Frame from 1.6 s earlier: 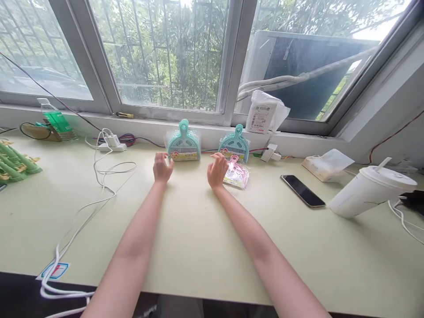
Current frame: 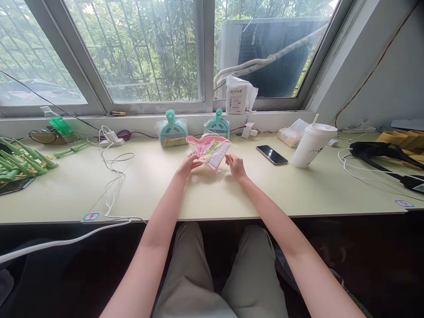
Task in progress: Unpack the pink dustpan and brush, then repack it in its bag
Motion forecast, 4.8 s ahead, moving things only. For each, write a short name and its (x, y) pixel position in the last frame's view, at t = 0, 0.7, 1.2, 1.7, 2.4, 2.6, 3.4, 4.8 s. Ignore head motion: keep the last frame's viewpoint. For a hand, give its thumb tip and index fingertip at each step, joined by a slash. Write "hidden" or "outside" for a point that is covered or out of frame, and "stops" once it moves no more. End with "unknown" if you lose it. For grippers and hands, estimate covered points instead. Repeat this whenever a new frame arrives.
pink dustpan: (209, 148) (217, 150) (218, 150) (218, 152) (218, 158) (214, 166) (226, 152) (221, 171)
small pink brush: (211, 149) (218, 151) (218, 152) (219, 153) (219, 160) (216, 167) (227, 154) (221, 167)
clear plastic bag: (211, 151) (219, 151) (219, 152) (219, 152) (214, 144) (206, 147) (161, 162) (161, 162)
colorful paper label: (212, 152) (221, 155) (220, 156) (221, 157) (220, 162) (218, 169) (230, 156) (258, 162)
left hand: (200, 157)/(201, 154) (208, 155)/(208, 152) (204, 154)/(207, 151) (204, 153)/(207, 153) (191, 145)/(193, 148) (197, 149)/(197, 151) (186, 147)/(183, 143) (215, 155)/(219, 159)
right hand: (225, 154)/(225, 161) (228, 154)/(232, 151) (229, 153)/(229, 150) (226, 156)/(230, 152) (225, 158)/(228, 153) (223, 164)/(222, 158) (236, 156)/(238, 151) (228, 156)/(225, 161)

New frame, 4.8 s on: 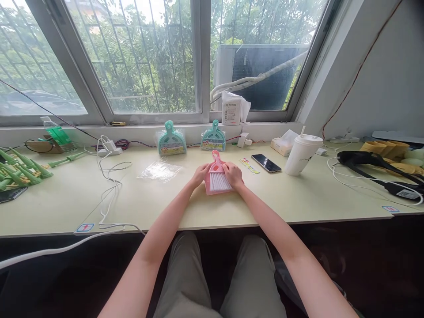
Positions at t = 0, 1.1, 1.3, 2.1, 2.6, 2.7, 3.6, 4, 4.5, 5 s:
pink dustpan: (218, 179) (194, 161) (199, 168) (200, 179) (217, 180) (223, 181) (226, 181) (227, 181) (226, 180) (223, 175)
small pink brush: (218, 176) (226, 164) (237, 169) (230, 178) (230, 176) (229, 179) (226, 180) (228, 180) (227, 180) (223, 179)
left hand: (212, 164)/(216, 167) (188, 160)/(189, 152) (188, 167)/(190, 162) (194, 168)/(191, 170) (205, 172)/(202, 180) (211, 175)/(211, 183) (207, 176)/(211, 175) (207, 176)/(210, 176) (207, 176)/(212, 177) (220, 170)/(220, 163)
right hand: (224, 165)/(222, 170) (221, 155)/(224, 157) (232, 163)/(235, 166) (226, 172)/(229, 172) (228, 168)/(230, 168) (225, 171)/(227, 172) (219, 176)/(220, 176) (219, 176)/(220, 176) (220, 177)/(220, 176) (221, 165)/(220, 166)

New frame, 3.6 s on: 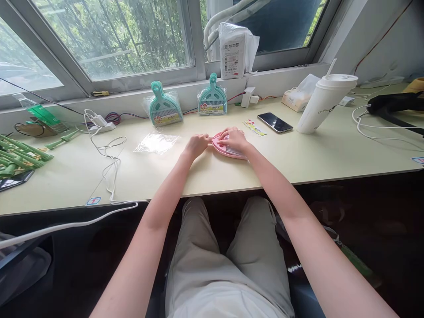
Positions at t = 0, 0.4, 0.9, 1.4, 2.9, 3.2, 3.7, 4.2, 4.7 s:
pink dustpan: (227, 148) (228, 147) (227, 146) (223, 141) (194, 136) (199, 137) (206, 131) (203, 129) (208, 126)
small pink brush: (227, 146) (228, 145) (228, 146) (223, 145) (194, 136) (199, 136) (204, 132) (203, 129) (209, 126)
colorful paper label: (255, 128) (255, 128) (255, 128) (255, 128) (225, 138) (228, 138) (209, 132) (211, 132) (216, 128)
left hand: (206, 143)/(211, 143) (206, 144)/(209, 144) (206, 143)/(211, 145) (218, 134)/(219, 127) (190, 135)/(188, 132) (197, 137)/(193, 131) (205, 132)/(203, 125) (206, 137)/(202, 125) (211, 134)/(207, 123)
right hand: (219, 142)/(220, 143) (219, 143)/(220, 142) (220, 143)/(220, 142) (220, 129)/(219, 130) (227, 140)/(224, 134) (231, 137)/(230, 136) (215, 132)/(211, 125) (212, 137)/(211, 124) (217, 134)/(215, 132)

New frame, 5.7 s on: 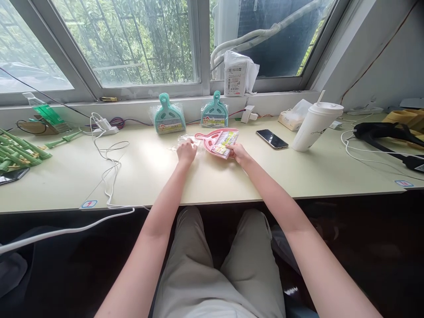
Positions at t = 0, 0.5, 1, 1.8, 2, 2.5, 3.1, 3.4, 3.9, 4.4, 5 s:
pink dustpan: (219, 142) (217, 145) (217, 141) (216, 140) (216, 138) (218, 131) (222, 126) stops
small pink brush: (219, 141) (217, 144) (217, 141) (216, 140) (216, 138) (218, 132) (224, 128) stops
clear plastic bag: (185, 142) (182, 142) (180, 142) (188, 133) (192, 128) (197, 116) (214, 120) (214, 121) (214, 123) (220, 124) (221, 126)
colorful paper label: (226, 144) (225, 145) (225, 142) (221, 143) (221, 142) (224, 136) (228, 133) stops
left hand: (195, 147)/(195, 145) (187, 148)/(188, 148) (182, 142)/(183, 142) (199, 140)/(201, 140) (205, 141)/(206, 139) (187, 127)/(179, 123) (213, 138)/(214, 131) (217, 141)/(215, 131) (218, 140)/(203, 128) (216, 138)/(216, 134) (217, 138)/(216, 132)
right hand: (225, 146)/(224, 144) (224, 148)/(222, 144) (224, 146)/(222, 143) (221, 146)/(221, 143) (220, 144)/(220, 141) (222, 138)/(223, 136) (223, 136)/(225, 135) stops

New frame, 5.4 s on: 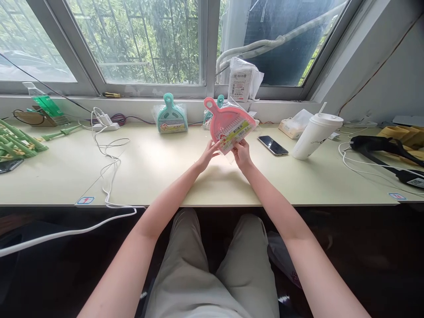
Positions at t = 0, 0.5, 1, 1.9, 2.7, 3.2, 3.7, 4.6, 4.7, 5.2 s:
pink dustpan: (231, 125) (229, 128) (228, 131) (226, 134) (224, 133) (225, 133) (224, 133) (211, 136) (212, 136) (217, 140)
small pink brush: (231, 128) (229, 131) (229, 132) (226, 136) (224, 134) (225, 135) (224, 135) (211, 136) (212, 136) (217, 140)
clear plastic bag: (231, 128) (229, 131) (228, 133) (226, 137) (224, 135) (224, 135) (224, 136) (213, 141) (213, 141) (217, 142)
colorful paper label: (235, 134) (233, 137) (232, 139) (228, 142) (228, 141) (228, 141) (228, 141) (215, 143) (215, 142) (219, 147)
left hand: (221, 143)/(222, 138) (220, 145)/(220, 142) (219, 147)/(219, 142) (218, 148)/(218, 135) (217, 145)/(217, 133) (218, 147)/(217, 136) (217, 146)/(215, 135) (200, 138)/(201, 136) (200, 138)/(201, 136) (208, 144)/(209, 141)
right hand: (232, 138)/(233, 134) (231, 139)/(232, 138) (236, 137)/(235, 138) (234, 138)/(231, 141) (229, 144)/(229, 142) (229, 143)/(230, 141) (229, 142)/(229, 142) (233, 146)/(231, 136) (233, 144)/(230, 138) (237, 140)/(234, 141)

